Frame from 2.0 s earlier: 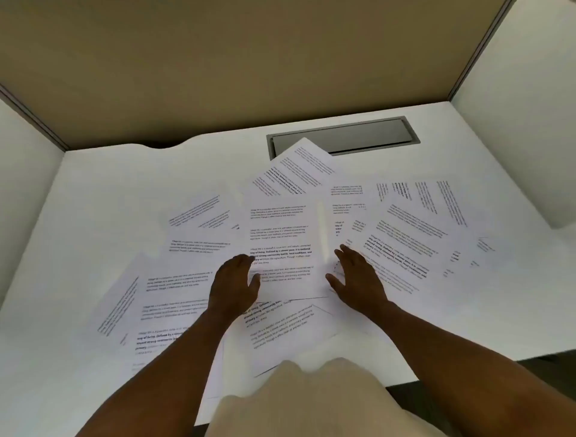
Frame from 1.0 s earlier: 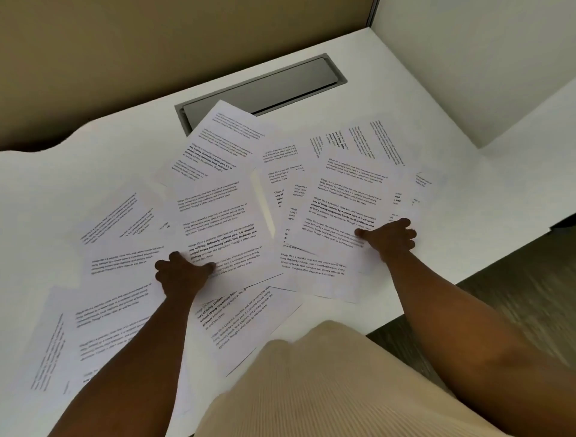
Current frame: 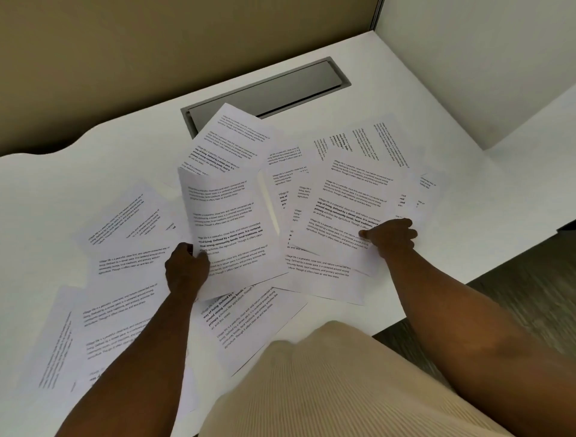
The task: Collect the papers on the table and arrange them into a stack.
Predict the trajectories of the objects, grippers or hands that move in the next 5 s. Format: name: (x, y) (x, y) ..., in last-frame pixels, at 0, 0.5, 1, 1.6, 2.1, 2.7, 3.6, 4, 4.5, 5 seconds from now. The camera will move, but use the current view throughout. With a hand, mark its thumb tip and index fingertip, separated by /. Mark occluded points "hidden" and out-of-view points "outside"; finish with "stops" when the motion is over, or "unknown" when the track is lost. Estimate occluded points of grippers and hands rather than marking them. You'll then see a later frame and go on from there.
printed paper sheet: (230, 231) (232, 228) (232, 215) (203, 197) hidden hidden hidden hidden hidden hidden
printed paper sheet: (348, 208) (349, 209) (348, 194) (283, 158) (246, 215) (248, 240) (239, 226) (236, 226) (231, 210) hidden
printed paper sheet: (124, 338) (124, 338) (124, 338) (124, 338) (124, 338) (124, 338) (124, 338) (125, 353) (39, 256) (167, 247)
left hand: (204, 252)/(196, 252) (204, 250)/(195, 250) (197, 236)/(195, 228) (203, 228)/(202, 214) (195, 235)/(208, 233) (136, 311)/(114, 309) (127, 353)/(73, 380) (104, 351)/(82, 352) (11, 265)/outside (127, 250)/(121, 244)
right hand: (360, 231)/(403, 227) (357, 230)/(402, 229) (382, 198)/(385, 204) (330, 168)/(322, 168) (281, 213)/(279, 201) (278, 231)/(278, 219) (277, 230)/(276, 218) (275, 228)/(274, 217) (270, 214)/(268, 200) (253, 218)/(242, 209)

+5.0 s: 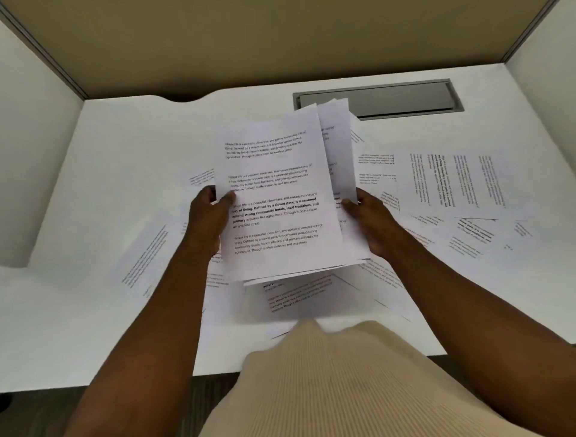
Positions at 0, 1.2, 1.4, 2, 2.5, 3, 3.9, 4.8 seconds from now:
printed paper sheet: (275, 198) (318, 208) (322, 207) (319, 208) (320, 207) (314, 204) hidden hidden
printed paper sheet: (477, 243) (477, 243) (477, 243) (499, 240) outside (455, 100) (325, 201) (306, 192)
left hand: (234, 193)/(230, 187) (275, 210)/(271, 189) (277, 210)/(274, 188) (273, 211)/(270, 188) (277, 210)/(276, 188) (275, 210)/(275, 190) (284, 194)/(286, 187) (198, 264)/(152, 272)
right hand: (343, 202)/(336, 191) (478, 265)/(513, 276) (475, 265)/(510, 282) (525, 245)/(528, 255) outside (523, 120)/(516, 119) (362, 204)/(360, 194) (341, 209)/(341, 197)

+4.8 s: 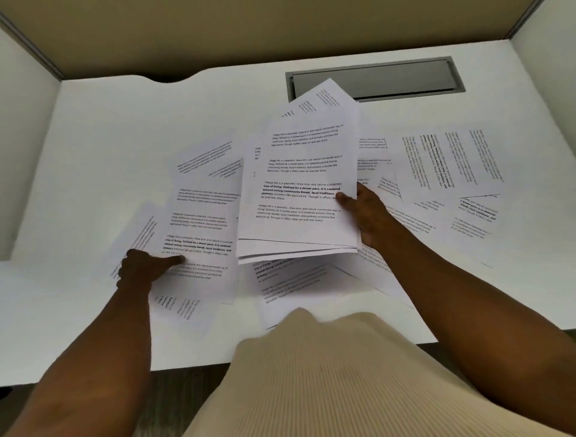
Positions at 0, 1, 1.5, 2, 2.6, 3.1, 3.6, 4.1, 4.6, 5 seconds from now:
printed paper sheet: (198, 241) (191, 240) (163, 153) (255, 165) (271, 173) (272, 177) (275, 181) (285, 186) (293, 227) hidden
printed paper sheet: (153, 270) (153, 270) (153, 270) (153, 270) (153, 270) (153, 270) (162, 268) (143, 183) (211, 119) (268, 188)
left hand: (189, 256)/(142, 264) (190, 261)/(156, 256) (172, 151)/(158, 144) (226, 176)/(218, 166) (204, 182)/(222, 187) (163, 272)/(110, 306) (156, 270)/(154, 275) (109, 163)/(103, 158) (156, 108)/(150, 101) (225, 173)/(218, 169)

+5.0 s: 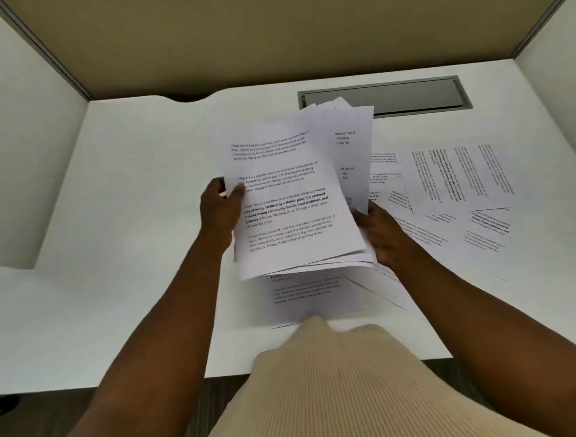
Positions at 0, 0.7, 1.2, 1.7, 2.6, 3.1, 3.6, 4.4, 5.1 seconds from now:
printed paper sheet: (288, 198) (305, 193) (337, 179) (366, 168) (382, 158) (352, 167) (326, 177) hidden hidden
printed paper sheet: (457, 174) (457, 174) (457, 174) (457, 174) (460, 172) (485, 146) (448, 92) (343, 218) (353, 212)
left hand: (243, 185)/(235, 181) (271, 207)/(270, 192) (295, 195)/(292, 184) (318, 190)/(317, 178) (323, 185)/(327, 173) (304, 191)/(302, 180) (288, 196)/(286, 182) (286, 218)/(290, 210) (255, 209)/(230, 207)
right hand: (343, 211)/(341, 200) (364, 198)/(356, 196) (448, 189)/(453, 189) (493, 185)/(530, 183) (496, 191)/(546, 187) (534, 126)/(539, 129) outside (373, 178)/(398, 163) (382, 207)/(381, 200)

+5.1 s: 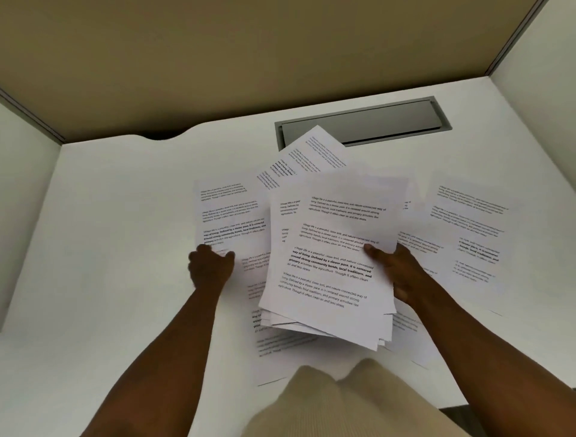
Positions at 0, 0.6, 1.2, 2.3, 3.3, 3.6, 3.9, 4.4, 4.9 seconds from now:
printed paper sheet: (335, 252) (344, 247) (340, 237) hidden hidden hidden hidden hidden hidden
printed paper sheet: (234, 223) (231, 221) (238, 139) (305, 243) (308, 234) (312, 232) (302, 232) (293, 232) hidden
printed paper sheet: (466, 234) (466, 234) (466, 234) (466, 234) (466, 234) (481, 233) (538, 160) (381, 144) (294, 236)
left hand: (234, 252)/(209, 251) (202, 243)/(197, 245) (185, 178)/(187, 175) (262, 281)/(271, 265) (281, 254)/(281, 249) (278, 255)/(278, 245) (274, 257)/(271, 243) (263, 257)/(263, 243) (230, 226)/(263, 230)
right hand: (364, 248)/(363, 238) (369, 241)/(370, 234) (367, 233)/(366, 226) (346, 242)/(336, 235) (473, 278)/(519, 283) (516, 260)/(524, 261) outside (426, 188)/(426, 187) (343, 245)/(351, 237)

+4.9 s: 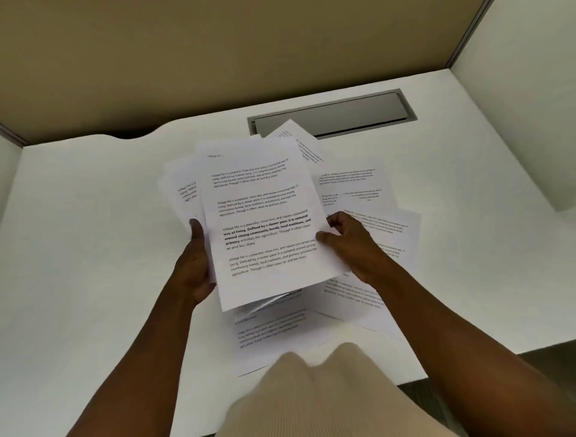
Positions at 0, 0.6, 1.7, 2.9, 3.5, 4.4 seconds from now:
printed paper sheet: (265, 225) (271, 258) (258, 234) hidden hidden hidden
printed paper sheet: (373, 261) (373, 261) (371, 259) (300, 228) (350, 205) (349, 220)
printed paper sheet: (273, 329) (273, 329) (273, 329) (273, 329) (273, 329) (197, 196)
left hand: (201, 219)/(236, 222) (247, 273)/(247, 267) (230, 261)/(229, 244) (257, 246)/(264, 237) (261, 287)/(213, 279) (145, 171)/(148, 174)
right hand: (315, 232)/(321, 223) (312, 267)/(313, 257) (404, 249)/(412, 249) (334, 225)/(334, 213) (377, 212)/(381, 203) (375, 220)/(380, 210)

